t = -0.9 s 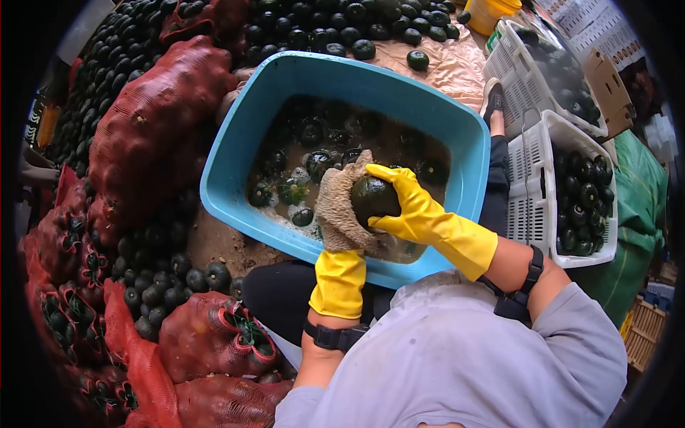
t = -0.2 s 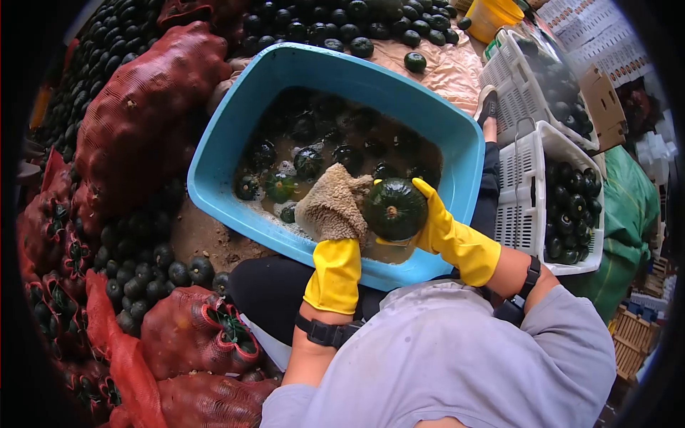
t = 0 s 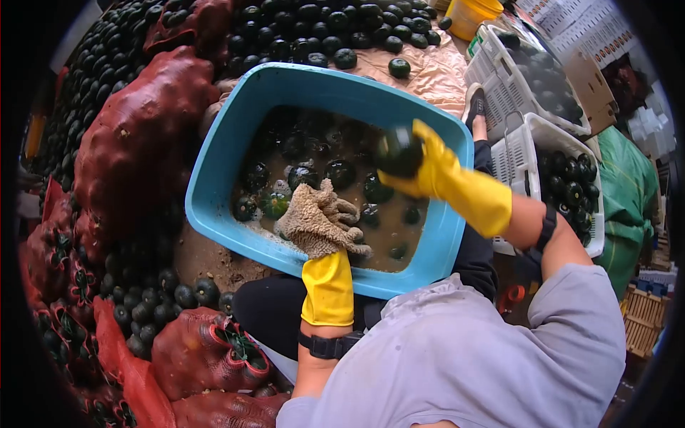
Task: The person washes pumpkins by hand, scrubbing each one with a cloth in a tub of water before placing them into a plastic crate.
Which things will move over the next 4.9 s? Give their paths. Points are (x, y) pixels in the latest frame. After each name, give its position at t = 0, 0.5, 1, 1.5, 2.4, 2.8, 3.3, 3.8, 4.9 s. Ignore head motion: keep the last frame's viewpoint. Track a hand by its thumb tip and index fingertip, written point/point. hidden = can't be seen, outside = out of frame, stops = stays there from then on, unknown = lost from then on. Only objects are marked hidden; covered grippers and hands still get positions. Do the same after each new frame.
beige knitted scrubbing cloth: (319, 220) (323, 216) (326, 210) (333, 216) (322, 221) (322, 219) (321, 219) (332, 215) (314, 215)
dark green pumpkin: (399, 153) (369, 78) stops
green pumpkin with yellow patch: hidden (407, 190) (369, 191) (362, 175) (360, 214) (359, 213) (357, 206) (362, 192) hidden
left hand: (319, 185)/(340, 198) (317, 181)/(319, 201) (335, 184)/(331, 177) (389, 197)/(371, 172) (380, 223)/(344, 181) (381, 229)/(347, 177) (375, 224)/(337, 180) (376, 203)/(337, 170) (298, 179)/(319, 187)
right hand: (415, 119)/(390, 124) (399, 208)/(399, 179) (375, 208)/(358, 183) (347, 196)/(353, 164) (363, 221)/(351, 181) (364, 220)/(357, 182) (364, 210)/(357, 180) (359, 215)/(362, 174) (367, 193)/(377, 173)

